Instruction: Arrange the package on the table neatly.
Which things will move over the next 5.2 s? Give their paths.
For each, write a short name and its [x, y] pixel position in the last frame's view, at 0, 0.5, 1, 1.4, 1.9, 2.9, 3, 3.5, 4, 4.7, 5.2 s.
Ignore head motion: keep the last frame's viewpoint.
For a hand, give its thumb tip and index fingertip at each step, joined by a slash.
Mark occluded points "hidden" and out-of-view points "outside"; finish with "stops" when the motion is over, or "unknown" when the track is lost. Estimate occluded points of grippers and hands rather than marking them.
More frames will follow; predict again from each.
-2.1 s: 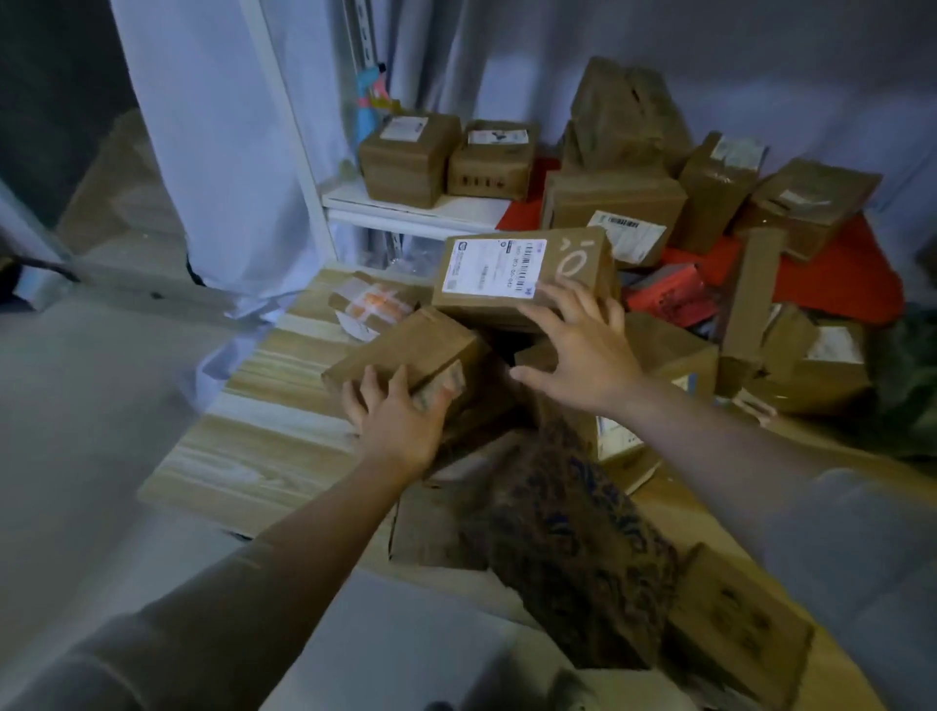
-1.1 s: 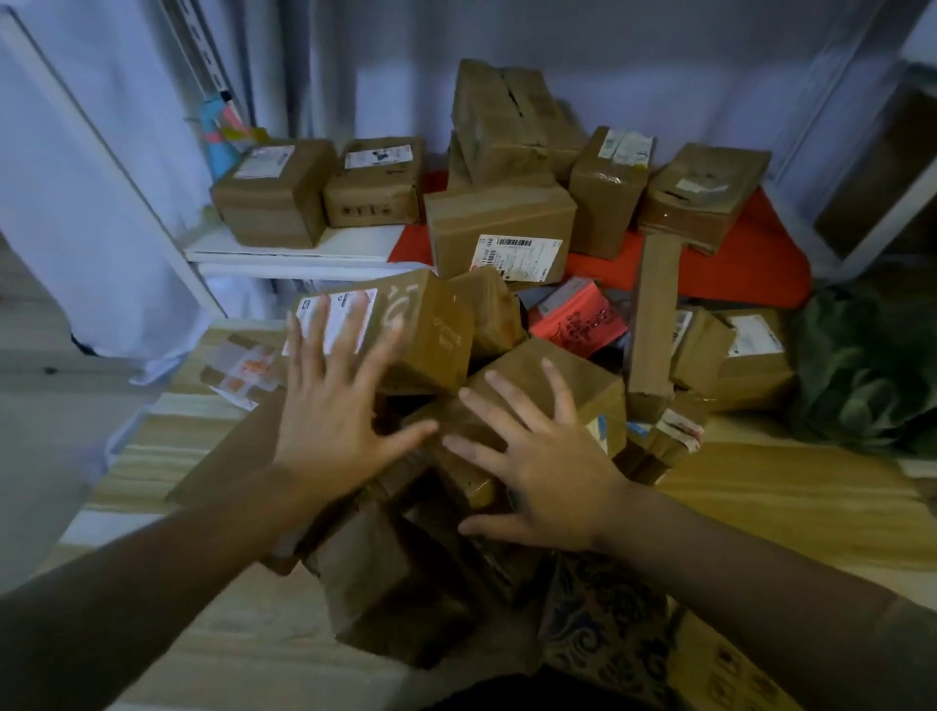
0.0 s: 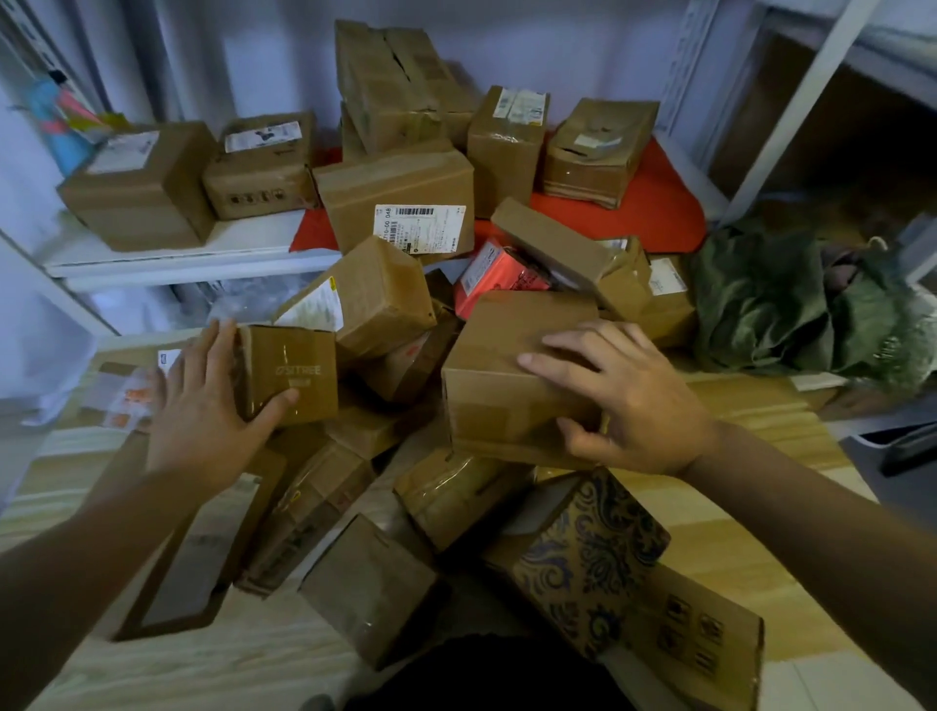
long box with white ring logo: [256, 375] [225, 400] [225, 400] [225, 400] [225, 400] [225, 400] [225, 400] [225, 400] [197, 438] [162, 460] [109, 526]
long box with yellow-corner label: [359, 301] [359, 301] [359, 301] [359, 301] [359, 301] [359, 301] [359, 301] [290, 297] [243, 333] [207, 362] [202, 363]
large taped cardboard box: [524, 377] [499, 384] [600, 391] [708, 423] [683, 398] stops
box with blue floral pattern: [578, 554] [552, 530] [639, 507] [639, 507] [639, 507] [639, 507] [639, 507] [639, 507] hidden hidden hidden
left hand: [294, 387]/[226, 318] [507, 436]/[441, 351] [660, 403]/[613, 290] [804, 416]/[831, 373] [428, 322]/[384, 225] [94, 370]/[6, 358] outside [136, 546]/[142, 595] [125, 394]/[56, 451] [114, 406]/[60, 443] [43, 482]/[68, 490]
right hand: [555, 424]/[523, 356] [589, 648]/[578, 500] [785, 412]/[804, 412] [824, 456]/[799, 488] [829, 226]/[787, 222] [429, 317]/[444, 232] [370, 292]/[423, 231] [306, 284]/[349, 247] [255, 350]/[336, 335] [255, 378]/[304, 365] [241, 380]/[285, 365]

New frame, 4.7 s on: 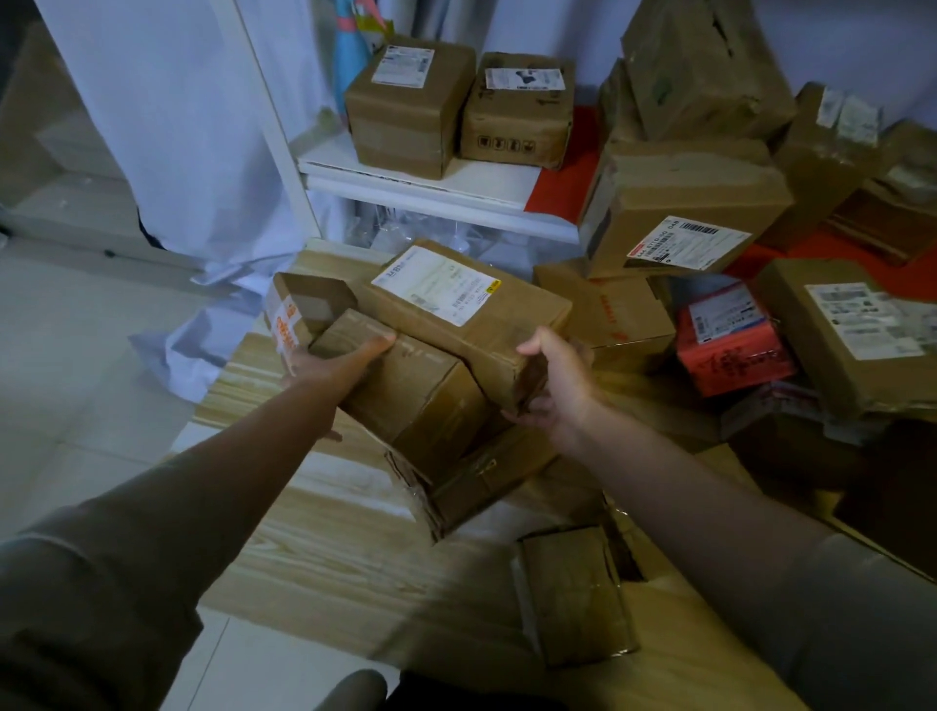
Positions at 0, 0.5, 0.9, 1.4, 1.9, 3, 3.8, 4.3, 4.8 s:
long box with white ring logo: [398, 390] [338, 432] [317, 463] [310, 466] stops
long box with yellow-corner label: [466, 312] [462, 312] [468, 321] [459, 313] [509, 402] [369, 289] [359, 272] [356, 280] [366, 264]
small box with orange-printed tape: [305, 312] [305, 312] [305, 312] [305, 312] [305, 312] [297, 326] [308, 296] [330, 272] [312, 277]
left hand: [399, 335]/[306, 340] [302, 375]/[314, 388] [325, 417]/[257, 406] [393, 374]/[283, 265] [520, 468]/[486, 327] [329, 320]/[246, 302] [273, 285]/[290, 280] [349, 283]/[316, 274] [292, 256]/[282, 241]
right hand: [517, 348]/[544, 342] [503, 345]/[528, 337] [501, 353]/[533, 342] [516, 353]/[536, 328] [619, 398]/[616, 393] [417, 298]/[399, 306] [392, 288]/[409, 293] [344, 292]/[414, 308] [366, 298]/[434, 294]

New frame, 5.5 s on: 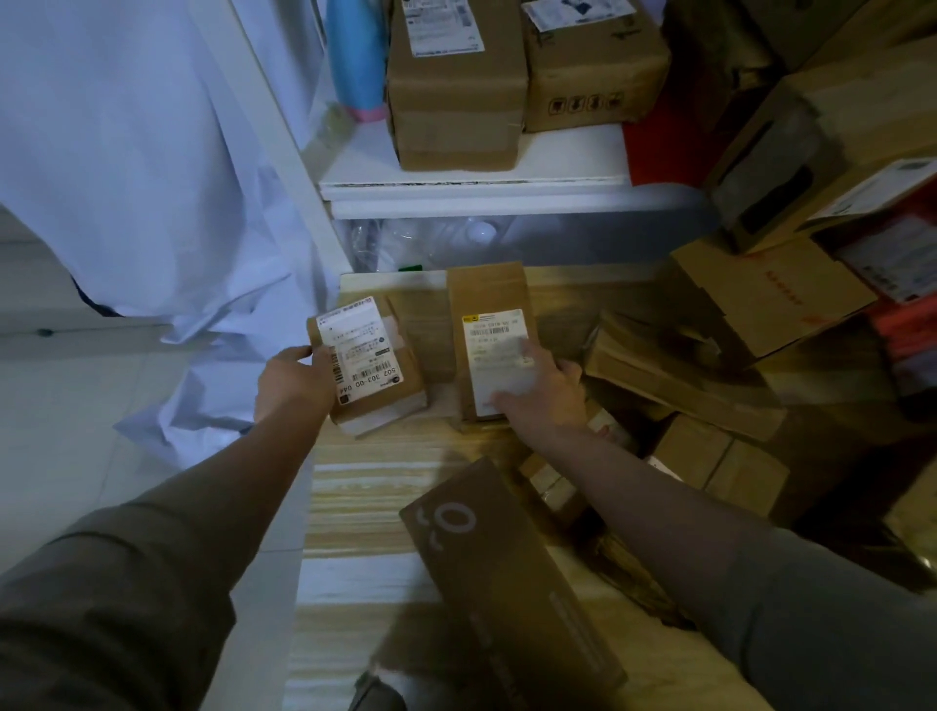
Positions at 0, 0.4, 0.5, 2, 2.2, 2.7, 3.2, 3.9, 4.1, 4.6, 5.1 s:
long box with white ring logo: [509, 583] [509, 583] [509, 583] [509, 583] [509, 583] [509, 583] [509, 583] [509, 583] [509, 583] [509, 583] [516, 616]
long box with yellow-corner label: [493, 343] [489, 312] [490, 312] [457, 290] stops
small box with orange-printed tape: [366, 362] [403, 314] [406, 314] [397, 314] stops
wide box with red-corner label: [827, 150] [827, 150] [827, 150] [724, 219] [724, 291] [610, 333] [594, 398] [584, 390] stops
small red box: [899, 286] [899, 286] [899, 286] [899, 286] [899, 286] [899, 286] [899, 286] outside outside [908, 374] [908, 374]
worn taped box with small label: [688, 506] [688, 506] [688, 506] [688, 506] [688, 506] [688, 506] [688, 506] [712, 544] [702, 532] [744, 530] [734, 562]
small square brown box: [845, 645] [845, 645] [845, 645] [845, 645] [845, 645] [845, 645] [845, 645] [845, 645] [845, 645] [845, 645] [913, 641]
flat box with red lettering: [772, 293] [772, 293] [772, 293] [772, 293] [772, 293] [772, 293] [712, 274] [791, 282] stops
left hand: [325, 343]/[310, 345] [400, 318]/[352, 300] [397, 325]/[343, 307] [833, 268]/[684, 217] [911, 325]/[708, 349] [754, 365]/[708, 280] [732, 492]/[670, 457] [832, 495]/[757, 424] [783, 473]/[755, 398] [843, 586]/[805, 497] [659, 688]/[511, 579]
right hand: [496, 393]/[526, 335] [523, 379]/[532, 332] [533, 383]/[539, 343] outside outside outside [710, 357]/[682, 285] outside/[896, 406] outside outside [910, 676]/[858, 566]

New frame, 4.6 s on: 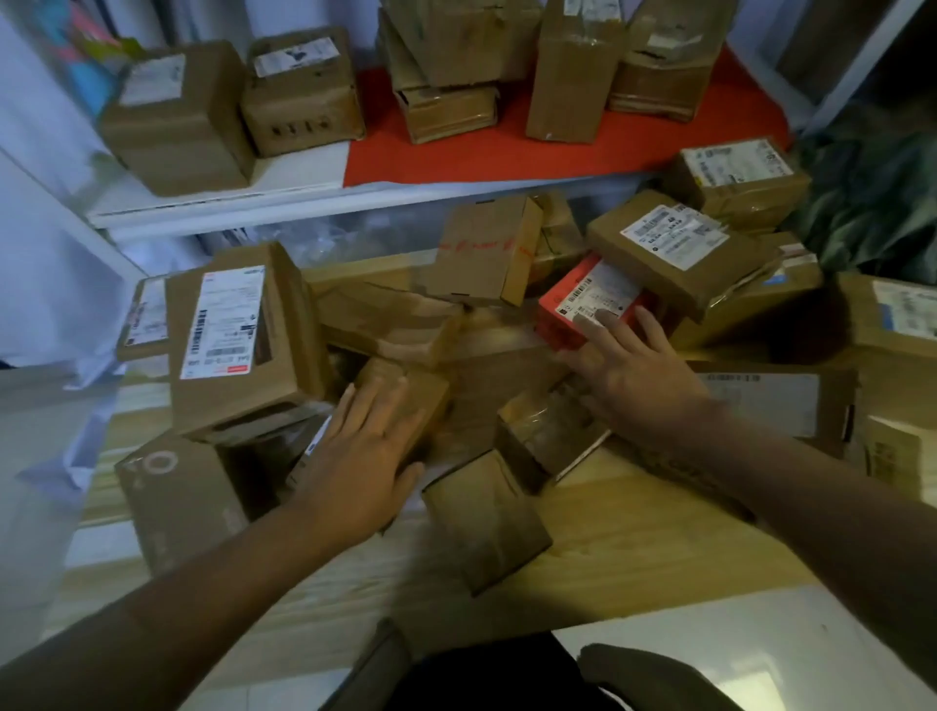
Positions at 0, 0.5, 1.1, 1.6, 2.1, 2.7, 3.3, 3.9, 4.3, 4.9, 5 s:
long box with white ring logo: [190, 498] [137, 566] [147, 540] [84, 568] [117, 540] [148, 443] [130, 426] stops
wide box with red-corner label: [246, 340] [246, 340] [246, 340] [246, 340] [246, 340] [246, 340] [238, 336] [177, 433] [144, 628] [101, 597] [101, 597]
worn taped box with small label: [369, 432] [351, 456] [334, 449] [349, 442] [349, 442] [349, 442] [349, 442] [349, 442] [349, 442] [338, 448] [326, 456]
small square brown box: [485, 519] [488, 494] [492, 477] stops
brown box with glossy tape: [556, 425] [565, 405] [540, 410] stops
left hand: [423, 459]/[423, 402] [241, 545]/[142, 482] [229, 547]/[119, 518] outside/[102, 564] [84, 553]/[126, 561] [123, 493]/[86, 492] [129, 463]/[88, 459] [142, 471]/[155, 485] [136, 658]/[184, 672] [244, 558]/[220, 528] [282, 523]/[262, 490]
right hand: [568, 401]/[550, 343] [474, 522]/[441, 445] [297, 526]/[288, 467] [101, 555]/[176, 523] [130, 591]/[143, 515] [144, 434]/[140, 426] [251, 352]/[311, 348] [242, 455]/[243, 402] [191, 580]/[166, 545] [326, 533]/[318, 459] [325, 513]/[337, 473]

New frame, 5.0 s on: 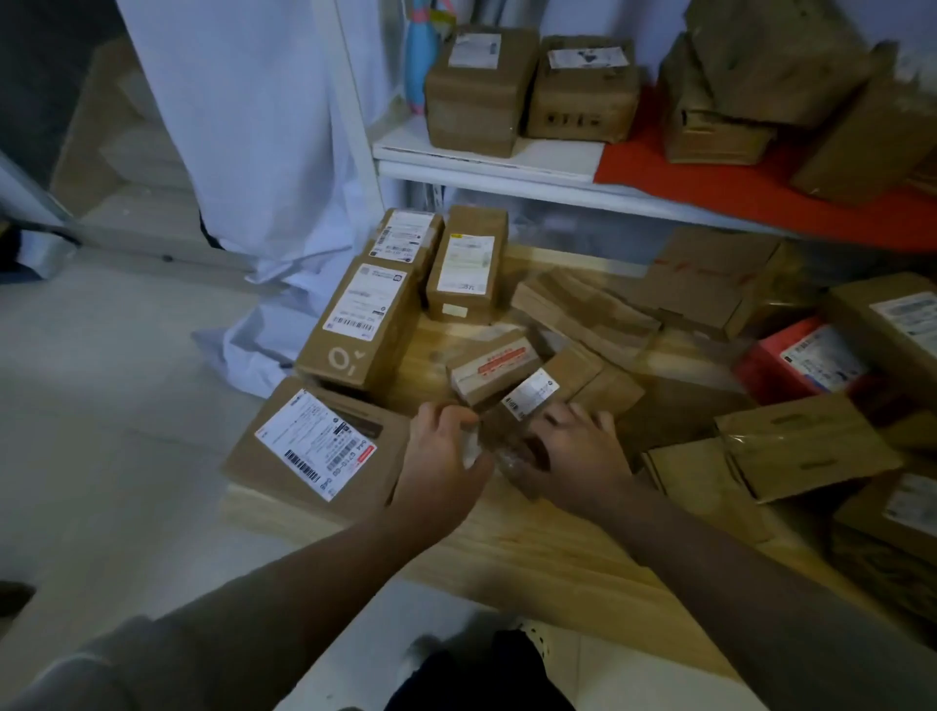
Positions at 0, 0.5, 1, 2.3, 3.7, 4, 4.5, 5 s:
flat box with yellow-marked label: [586, 315] [585, 306] [574, 311] [566, 264] [545, 277] stops
small box with blue handwriting: [493, 367] [510, 353] hidden [507, 354] [506, 343] [491, 304] [532, 322] [445, 345]
worn taped box with small label: [559, 408] [554, 376] stops
left hand: [489, 451]/[476, 416] [512, 391]/[485, 357] [549, 324]/[541, 321] [557, 267]/[549, 271] [501, 368]/[484, 333] [450, 292]/[485, 321] [457, 308]/[474, 343] [401, 337]/[384, 305]
right hand: [512, 459]/[521, 429] [614, 368]/[599, 299] [614, 394]/[584, 320] [600, 277]/[605, 262] [564, 346]/[565, 354] [556, 308]/[555, 318] [562, 300]/[558, 309] [471, 308]/[493, 311]

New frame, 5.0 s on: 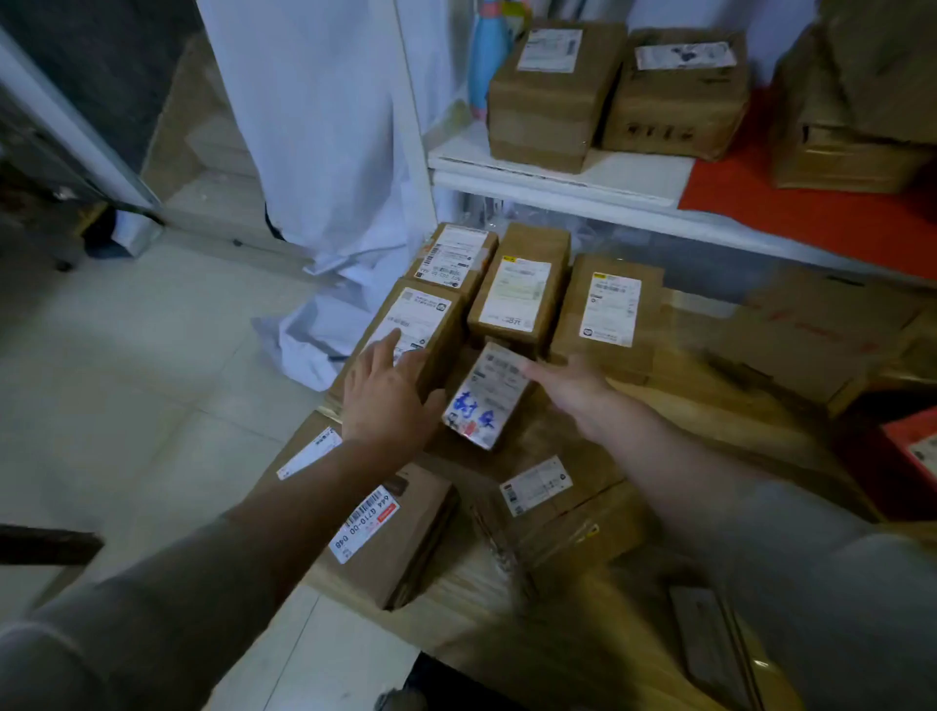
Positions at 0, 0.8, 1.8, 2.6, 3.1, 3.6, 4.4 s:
wide box with red-corner label: [359, 506] [359, 506] [359, 506] [359, 506] [353, 528] [349, 509] [337, 473]
small box with blue handwriting: [488, 396] [478, 374] [474, 386] [475, 383] [463, 379] stops
worn taped box with small label: [564, 513] [564, 513] [599, 425] [562, 423] [526, 410] [520, 414] [499, 424]
left hand: [440, 384]/[425, 344] [533, 447]/[496, 362] [530, 452]/[577, 381] [484, 430]/[465, 386] [433, 470]/[388, 409] [431, 549]/[369, 449] [528, 469]/[493, 417]
right hand: [522, 355]/[547, 355] [577, 379]/[586, 365] [640, 470]/[672, 395] [529, 441]/[607, 370] [526, 421]/[550, 415] [527, 430]/[534, 431] [611, 443]/[625, 437]

